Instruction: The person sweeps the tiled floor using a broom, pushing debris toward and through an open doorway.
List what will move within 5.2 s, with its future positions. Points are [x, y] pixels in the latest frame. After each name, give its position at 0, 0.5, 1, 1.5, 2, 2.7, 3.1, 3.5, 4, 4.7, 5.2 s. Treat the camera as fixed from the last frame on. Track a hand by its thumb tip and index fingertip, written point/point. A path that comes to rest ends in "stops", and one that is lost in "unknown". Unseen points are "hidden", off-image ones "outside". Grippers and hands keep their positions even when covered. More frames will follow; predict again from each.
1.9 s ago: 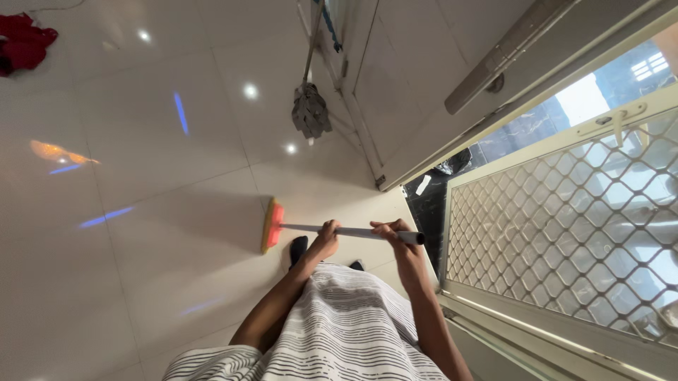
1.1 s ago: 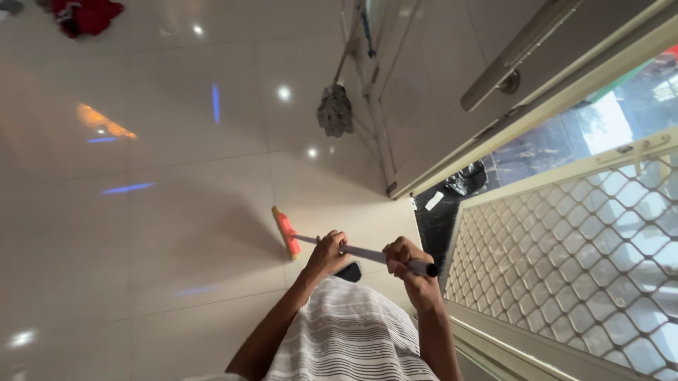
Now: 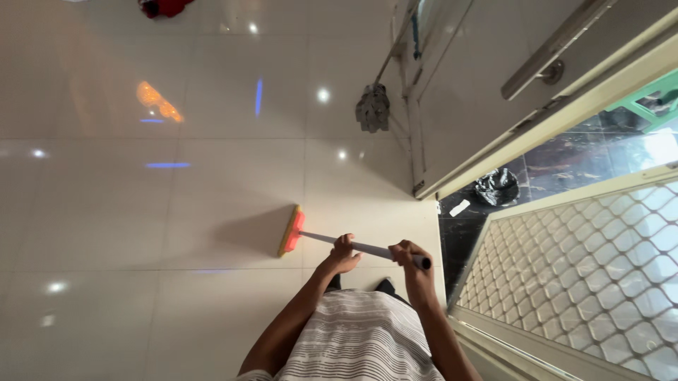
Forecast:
broom with red and yellow head and grey handle: [335, 240] [443, 253] [474, 274] [368, 257] [366, 256] [390, 254] [316, 250] [304, 249] [369, 250] [283, 253] [243, 246]
left hand: [366, 254]/[353, 232] [450, 263]/[446, 256] [477, 278]/[471, 258] [369, 255]/[362, 252] [392, 261]/[394, 260] [403, 261]/[392, 260] [327, 259]/[319, 254] [328, 254]/[311, 254] [387, 260]/[379, 259] [304, 258]/[300, 253] [260, 252]/[260, 249]
right hand: [397, 249]/[402, 264] [482, 261]/[485, 286] [513, 289]/[522, 308] [423, 263]/[426, 282] [422, 276]/[428, 289] [381, 278]/[403, 294] [342, 263]/[352, 275] [329, 269]/[341, 275] [347, 282]/[372, 295] [292, 285]/[314, 293] [235, 257]/[256, 262]

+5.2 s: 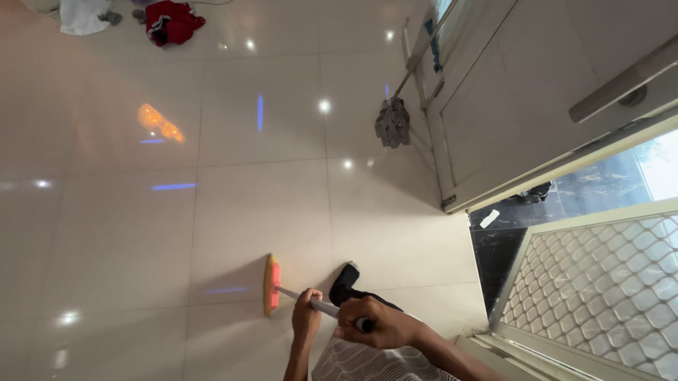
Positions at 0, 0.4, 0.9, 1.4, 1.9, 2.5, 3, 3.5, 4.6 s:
broom with red and yellow head and grey handle: [316, 304] [291, 283] [279, 276] [295, 254] [347, 219] [331, 193] [321, 195] [358, 218] [270, 337]
left hand: [319, 299]/[319, 296] [301, 283]/[298, 271] [293, 276]/[292, 271] [310, 261]/[314, 258] [358, 232]/[361, 234] [331, 208]/[335, 208] [320, 217]/[323, 217] [357, 237]/[360, 242] [271, 322]/[272, 337]
right hand: [338, 335]/[357, 336] [294, 295]/[319, 297] [274, 284]/[302, 282] [298, 248]/[311, 258] [333, 231]/[358, 240] [331, 198]/[354, 218] [307, 180]/[319, 206] [307, 191]/[304, 219] [254, 342]/[227, 347]

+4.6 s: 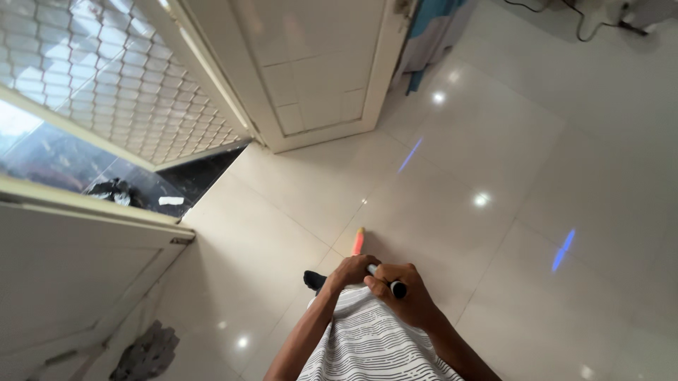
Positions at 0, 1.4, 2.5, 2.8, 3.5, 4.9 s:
broom with red and yellow head and grey handle: [372, 269] [429, 262] [390, 248] [425, 262] [411, 262] [364, 253]
left hand: [373, 275]/[380, 264] [421, 265]/[430, 265] [376, 249]/[386, 242] [418, 263]/[422, 261] [406, 264]/[410, 263] [367, 258]/[370, 261]
right hand: [369, 280]/[390, 293] [461, 273]/[474, 297] [457, 268]/[470, 287] [450, 291]/[467, 308] [413, 290]/[436, 300] [360, 270]/[379, 288]

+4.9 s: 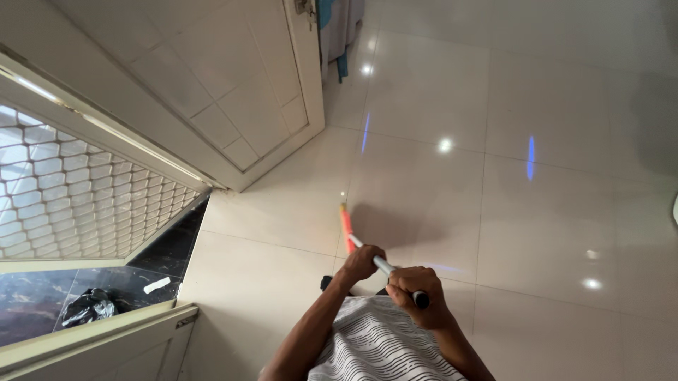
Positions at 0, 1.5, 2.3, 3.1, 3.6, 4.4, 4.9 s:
broom with red and yellow head and grey handle: [379, 261] [424, 253] [361, 245] [405, 235] [426, 219] [388, 219] [418, 209]
left hand: [381, 259]/[384, 261] [417, 250]/[420, 248] [347, 247]/[350, 244] [392, 240]/[396, 234] [417, 220]/[412, 222] [386, 219]/[387, 217] [413, 214]/[410, 210]
right hand: [390, 289]/[416, 297] [455, 255]/[478, 273] [415, 232]/[424, 247] [493, 228]/[498, 247] [492, 195]/[497, 214] [391, 206]/[401, 219] [407, 201]/[419, 216]

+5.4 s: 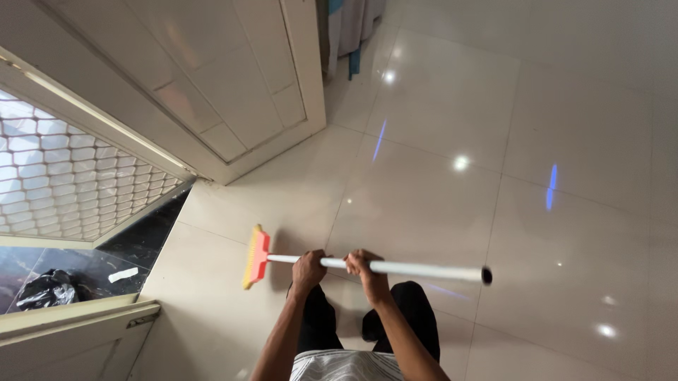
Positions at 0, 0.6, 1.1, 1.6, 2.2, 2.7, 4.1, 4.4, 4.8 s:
broom with red and yellow head and grey handle: [334, 262] [403, 259] [445, 279] [425, 282] [447, 288] [500, 289] [432, 309] [435, 301] [395, 308]
left hand: [329, 258]/[325, 260] [403, 262]/[402, 255] [434, 274]/[434, 267] [410, 278]/[407, 271] [424, 288]/[424, 279] [481, 283]/[477, 277] [415, 302]/[422, 291] [430, 299]/[427, 289] [388, 299]/[390, 288]
right hand: [352, 253]/[362, 271] [410, 253]/[423, 273] [439, 264]/[445, 282] [417, 274]/[430, 292] [498, 279]/[500, 301] [513, 292]/[533, 315] [470, 330]/[496, 352] [430, 332]/[455, 349] [416, 351]/[440, 356]

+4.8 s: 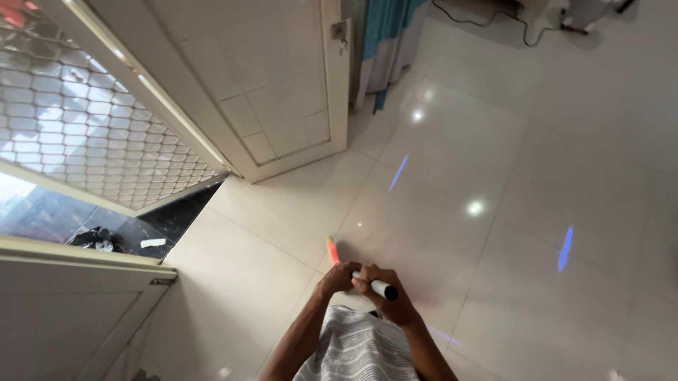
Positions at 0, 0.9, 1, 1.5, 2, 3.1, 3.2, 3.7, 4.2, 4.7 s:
broom with red and yellow head and grey handle: [357, 275] [360, 271] [353, 269] [302, 257] [269, 262] [230, 271] [222, 263] [214, 240] [240, 275] [236, 233]
left hand: [359, 280]/[362, 272] [368, 277]/[367, 267] [368, 272]/[366, 265] [323, 257]/[317, 254] [281, 254]/[277, 265] [250, 264]/[243, 270] [238, 254]/[236, 262] [230, 235]/[227, 242] [258, 284]/[254, 287] [258, 241]/[242, 237]
right hand: [355, 283]/[370, 290] [360, 261]/[368, 272] [347, 259]/[358, 272] [294, 253]/[304, 261] [281, 253]/[297, 257] [205, 260]/[225, 261] [205, 266]/[226, 255] [207, 241]/[227, 223] [207, 247]/[225, 247] [211, 211]/[232, 199]

